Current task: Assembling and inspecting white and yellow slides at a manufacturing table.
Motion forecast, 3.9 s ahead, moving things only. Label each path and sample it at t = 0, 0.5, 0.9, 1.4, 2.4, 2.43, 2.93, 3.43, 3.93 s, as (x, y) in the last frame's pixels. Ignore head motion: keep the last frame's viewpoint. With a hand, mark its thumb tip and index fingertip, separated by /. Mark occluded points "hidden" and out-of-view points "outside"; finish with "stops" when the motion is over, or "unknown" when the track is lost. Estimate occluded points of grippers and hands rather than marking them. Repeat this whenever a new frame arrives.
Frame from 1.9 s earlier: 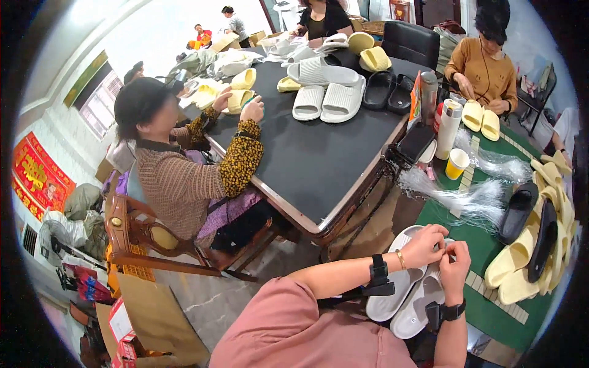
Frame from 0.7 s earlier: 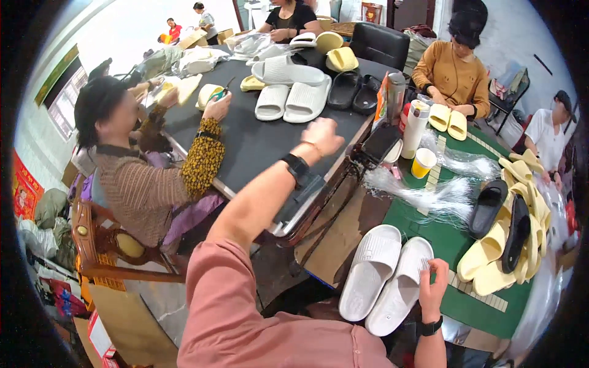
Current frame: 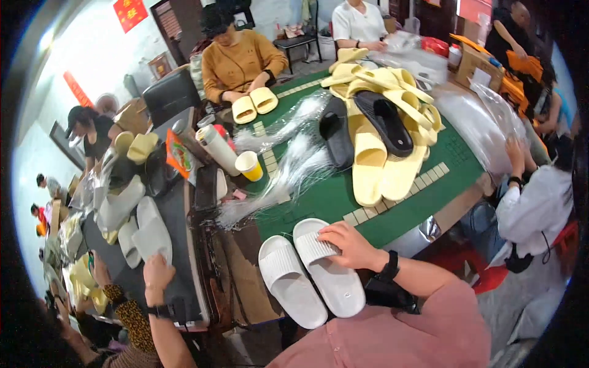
white ribbed slide: (292, 281) (363, 94) (383, 87) stops
white ribbed slide: (329, 267) (405, 100) (432, 121) stops
white ribbed slide: (152, 232) (174, 261) (175, 258) (222, 286) (369, 307) (369, 306) (317, 284) (307, 281) (290, 276)
white ribbed slide: (130, 243) (142, 254) (143, 252) (178, 273) (283, 250) (281, 251) (331, 219) (329, 233) (327, 263)
left hand: (167, 269)/(162, 264) (195, 307)/(180, 304) (189, 299)/(181, 291) (179, 309)/(169, 305) (283, 327)/(267, 303) (283, 327)/(267, 304) (242, 275)/(245, 271) (284, 286)/(264, 264) (280, 278)/(268, 255)
right hand: (328, 256)/(322, 238) (416, 78)/(422, 64) (379, 174)/(377, 168) (312, 236)/(313, 234) (283, 262)/(281, 232) (284, 261)/(281, 236) (335, 239)/(339, 232) (349, 234)/(351, 214) (355, 264)/(356, 250)

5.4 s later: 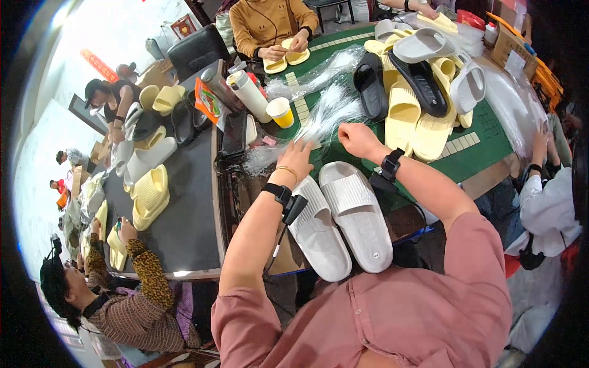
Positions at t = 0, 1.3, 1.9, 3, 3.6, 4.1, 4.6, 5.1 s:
right hand: (343, 136)/(343, 138) (332, 126)/(332, 125) (312, 154)/(313, 153) (327, 201)/(327, 197) (370, 253)/(370, 249) (376, 282)/(377, 278) (364, 290)/(366, 284) (372, 294)/(368, 289)

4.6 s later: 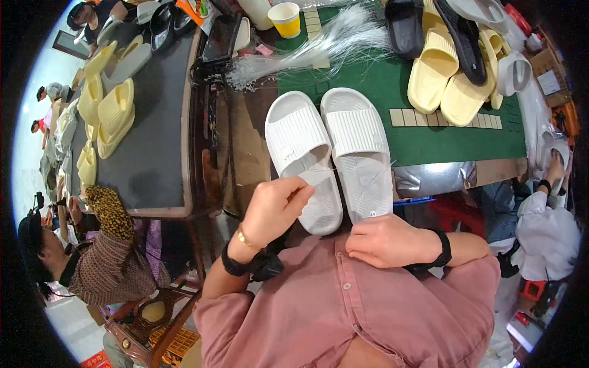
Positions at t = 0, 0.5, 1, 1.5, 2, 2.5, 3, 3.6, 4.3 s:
thin clear plastic tie: (329, 170) hidden hidden hidden hidden (338, 169) hidden hidden (323, 104)
left hand: (309, 193)/(305, 195) (384, 367)/(394, 357) (384, 340)/(416, 320) (352, 217)/(355, 200) (332, 220)/(336, 218) (312, 181)/(317, 170) (268, 134)/(262, 129) (264, 110)/(261, 113) (308, 103)/(314, 99)
right hand: (354, 256)/(358, 248) (364, 265)/(361, 259) (382, 213)/(384, 212) (385, 209)/(388, 206) (372, 209)/(379, 205) (363, 192)/(361, 183) (380, 154)/(379, 138) (363, 100)/(362, 93) (336, 106)/(333, 104)

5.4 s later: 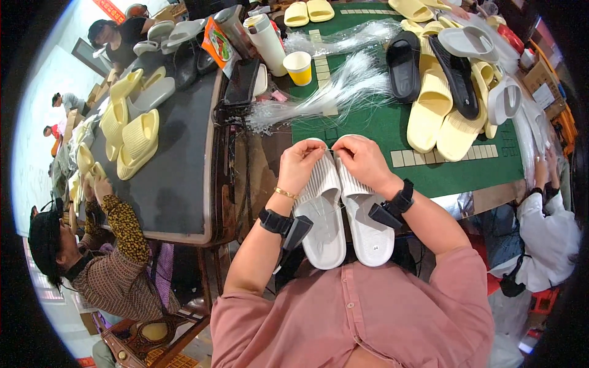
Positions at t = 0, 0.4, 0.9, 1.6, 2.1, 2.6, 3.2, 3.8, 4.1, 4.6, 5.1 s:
white ribbed slide: (321, 206) (321, 206) (321, 206) (321, 206) (321, 206) (321, 206) (321, 206) (321, 206) (321, 206) (321, 206) (347, 191)
white ribbed slide: (366, 204) (366, 204) (366, 204) (366, 204) (366, 204) (366, 204) (366, 204) (366, 204) (366, 204) (365, 197) (405, 156)
yellow ribbed slide: (137, 139) (137, 139) (137, 139) (137, 139) (137, 139) (137, 139) (137, 139) (137, 139) (137, 139) (148, 128) (163, 144)
yellow ribbed slide: (141, 157) (141, 157) (141, 157) (141, 157) (141, 157) (141, 157) (141, 157) (141, 157) (141, 157) (146, 143) (178, 153)
left hand: (321, 150)/(322, 146) (321, 151)/(323, 146) (321, 151)/(324, 146) (320, 151)/(323, 147) (319, 151)/(323, 146) (320, 153)/(324, 147) (326, 153)/(329, 148) (302, 139)/(301, 131) (177, 123)/(170, 113) (128, 140)/(130, 151) (152, 157)/(149, 155)

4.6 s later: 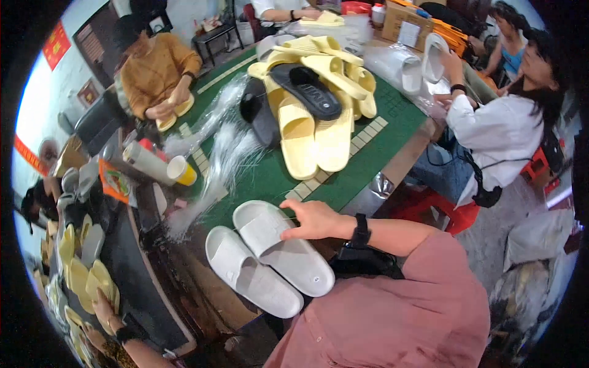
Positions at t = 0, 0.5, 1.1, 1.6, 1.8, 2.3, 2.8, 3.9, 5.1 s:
white ribbed slide: (253, 272) (257, 258) (306, 70) stops
white ribbed slide: (283, 247) (286, 197) (351, 71) stops
yellow ribbed slide: (101, 282) (118, 294) (248, 294) (273, 303) (263, 295) (250, 285) (260, 277) (248, 272) (248, 272)
yellow ribbed slide: (108, 296) (133, 296) (211, 257) (261, 252) (256, 243) (230, 214) (232, 237) (271, 244) (293, 243)
left hand: (93, 300)/(100, 308) (116, 308)/(114, 307) (260, 321)/(237, 296) (283, 331)/(275, 310) (273, 323)/(263, 305) (260, 296)/(248, 290) (250, 261)/(236, 249) (269, 275)/(262, 265) (208, 277)/(214, 271)
right hand: (280, 243)/(279, 211) (285, 165)/(276, 147) (295, 143)/(297, 130) (258, 208)/(269, 209) (256, 195)/(266, 197) (269, 197)/(273, 199) (303, 212)/(309, 213) (288, 232)/(289, 222) (266, 283)/(270, 286)

